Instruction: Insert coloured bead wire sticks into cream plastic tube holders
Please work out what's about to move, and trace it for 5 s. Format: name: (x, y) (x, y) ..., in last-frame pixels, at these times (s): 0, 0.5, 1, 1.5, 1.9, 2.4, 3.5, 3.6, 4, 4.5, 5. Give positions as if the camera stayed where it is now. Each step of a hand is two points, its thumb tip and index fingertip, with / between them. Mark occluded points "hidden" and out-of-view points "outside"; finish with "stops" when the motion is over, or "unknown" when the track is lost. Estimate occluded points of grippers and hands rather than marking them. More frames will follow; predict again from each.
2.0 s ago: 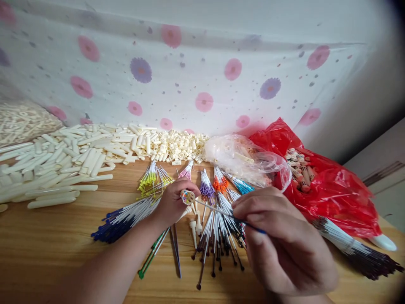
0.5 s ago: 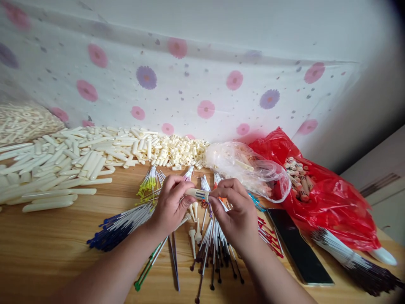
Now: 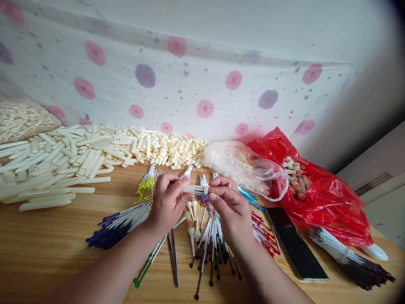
cream slotted plastic tube holder: (195, 190) (191, 179) (154, 174) (168, 175) (184, 181) (183, 180) (184, 192) (183, 195) (186, 199) (186, 198) (192, 193)
green-tipped wire stick: hidden hidden hidden hidden hidden (194, 199) (202, 193) (226, 193) (215, 213) (212, 212) (212, 198)
left hand: (193, 194)/(191, 183) (186, 187)/(192, 189) (178, 178)/(174, 183) (186, 181)/(180, 185) (193, 190)/(188, 194) (192, 187)/(189, 190) (199, 195)/(197, 195) (197, 193)/(195, 195) (200, 197)/(197, 201) (198, 197)/(198, 200) (198, 196)/(197, 190)
right hand: (210, 194)/(205, 193) (237, 175)/(233, 174) (191, 213)/(187, 215) (171, 220)/(174, 222) (176, 220)/(178, 224) (194, 199)/(199, 200) (214, 192)/(212, 194) (243, 197)/(241, 195) (228, 225)/(223, 224) (224, 224)/(220, 221) (216, 202)/(214, 202)

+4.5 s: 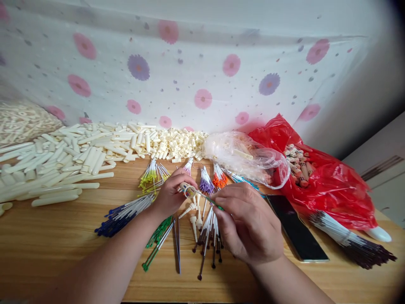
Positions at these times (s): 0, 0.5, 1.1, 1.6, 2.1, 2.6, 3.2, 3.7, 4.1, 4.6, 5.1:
cream slotted plastic tube holder: (185, 188) (191, 184) (194, 184) (193, 180) (195, 183) (197, 183) (196, 182) (166, 170) (175, 176) (180, 179) (182, 179)
green-tipped wire stick: (206, 198) (207, 186) (204, 185) hidden hidden hidden hidden hidden hidden hidden hidden
brown-tipped wire stick: hidden hidden hidden hidden hidden hidden hidden hidden hidden (205, 226) (199, 204)
left hand: (197, 187)/(197, 190) (197, 186)/(195, 180) (195, 185)/(194, 181) (192, 182)/(194, 175) (195, 186)/(196, 178) (195, 186)/(196, 178) (195, 185)/(195, 179) (185, 175)/(179, 178) (193, 183)/(188, 188) (196, 185)/(191, 190) (202, 188)/(200, 188)
right hand: (218, 210)/(213, 207) (212, 190)/(210, 189) (209, 185)/(206, 186) (207, 182)/(202, 184) (208, 184)/(207, 186) (209, 182)/(208, 187) (209, 182)/(206, 188) (225, 183)/(223, 184) (210, 216)/(207, 221) (209, 217)/(210, 225) (199, 197)/(203, 198)

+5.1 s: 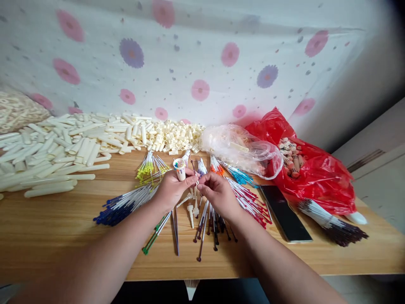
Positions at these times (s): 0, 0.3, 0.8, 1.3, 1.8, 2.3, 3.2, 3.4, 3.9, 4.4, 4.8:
cream slotted plastic tube holder: (180, 170) (173, 164) (179, 172) (184, 182) (186, 181) (187, 182) (193, 174) (194, 174) (191, 171) stops
brown-tipped wire stick: (196, 193) (193, 187) (206, 171) (211, 189) (205, 184) (206, 184) (206, 177) (206, 176) (205, 173) (216, 178) (231, 164)
left hand: (198, 178)/(197, 178) (194, 175)/(195, 177) (192, 174)/(192, 176) (198, 177)/(196, 181) (197, 178)/(195, 182) (199, 179)/(197, 184) (193, 178)/(196, 168) (194, 177)/(193, 168) (192, 174)/(189, 167) (193, 175)/(192, 170) (193, 173)/(191, 171)
right hand: (196, 186)/(200, 187) (203, 177)/(199, 175) (222, 169)/(221, 169) (229, 202)/(225, 204) (218, 193)/(213, 194) (220, 192)/(214, 192) (209, 177)/(206, 177) (209, 176)/(206, 176) (207, 174)/(201, 173) (208, 176)/(203, 174) (219, 167)/(213, 171)

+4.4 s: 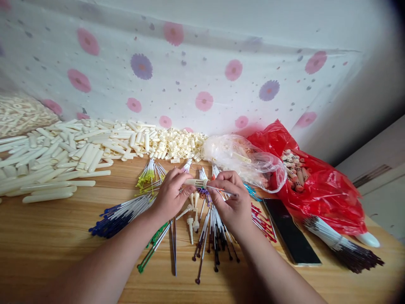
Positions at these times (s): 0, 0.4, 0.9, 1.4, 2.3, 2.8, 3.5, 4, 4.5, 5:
cream slotted plastic tube holder: (196, 182) (195, 180) (184, 182) (184, 186) (189, 195) (192, 188) (191, 186) (192, 185) (191, 185) (189, 183)
brown-tipped wire stick: (220, 191) (235, 177) (206, 184) (208, 185) (206, 200) (203, 193) hidden hidden hidden hidden
left hand: (196, 186)/(195, 181) (196, 185)/(194, 181) (201, 192)/(200, 193) (199, 191)/(203, 188) (200, 187)/(202, 187) (196, 188)/(197, 178) (188, 181)/(194, 175) (187, 182)/(193, 175) (185, 180)/(191, 174) (193, 184)/(193, 182)
right hand: (211, 188)/(206, 186) (223, 180)/(217, 184) (208, 182)/(210, 187) (218, 176)/(221, 174) (214, 212)/(206, 206) (208, 195)/(205, 194) (205, 191)/(203, 194) (207, 189)/(206, 192) (206, 190)/(201, 193) (233, 202)/(231, 204)

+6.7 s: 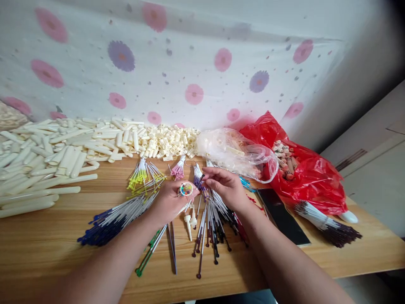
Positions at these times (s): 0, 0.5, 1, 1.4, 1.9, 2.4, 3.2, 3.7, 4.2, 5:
cream slotted plastic tube holder: (185, 190) (177, 185) (177, 186) (185, 189) (186, 191) (189, 189) (193, 183) (191, 181) (190, 174) (177, 182)
black-tipped wire stick: (201, 180) (200, 194) (203, 198) (231, 202) (220, 200) (202, 192) hidden hidden hidden hidden
left hand: (198, 191)/(196, 197) (198, 198)/(199, 201) (197, 190)/(196, 196) (197, 187)/(193, 191) (197, 189)/(194, 192) (197, 189)/(194, 187) (192, 188)/(191, 177) (190, 186)/(187, 177) (185, 178)/(185, 173) (199, 190)/(198, 188)
right hand: (207, 184)/(203, 172) (203, 194)/(197, 188) (211, 194)/(215, 196) (248, 205)/(255, 205) (233, 208)/(238, 210) (205, 199)/(202, 196) (209, 186)/(204, 188) (207, 186)/(200, 190) (262, 196)/(259, 198) (227, 193)/(230, 197)

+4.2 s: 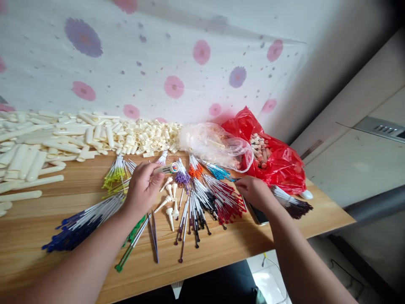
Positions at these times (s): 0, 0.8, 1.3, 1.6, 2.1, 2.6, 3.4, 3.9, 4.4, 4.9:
cream slotted plastic tube holder: (168, 169) (155, 177) (134, 167) (138, 168) (142, 170) (161, 182) (166, 181) (166, 180) (167, 181) (170, 177)
red-tipped wire stick: hidden (202, 181) (158, 170) (163, 175) (163, 172) (183, 191) (179, 185) (178, 181) (182, 180) (186, 176)
left hand: (163, 173)/(165, 168) (177, 183)/(177, 181) (164, 172)/(164, 175) (168, 175)/(167, 179) (169, 178)/(167, 185) (172, 180)/(170, 182) (173, 180)/(171, 178) (171, 179)/(169, 174) (171, 179)/(168, 173) (168, 183)/(168, 168)
right hand: (239, 185)/(237, 186) (204, 183)/(207, 187) (177, 184)/(171, 182) (172, 191)/(168, 186) (172, 196)/(165, 190) (210, 207)/(208, 198) (187, 191)/(183, 189) (183, 184)/(177, 180) (182, 184)/(179, 183) (186, 179)/(182, 182)

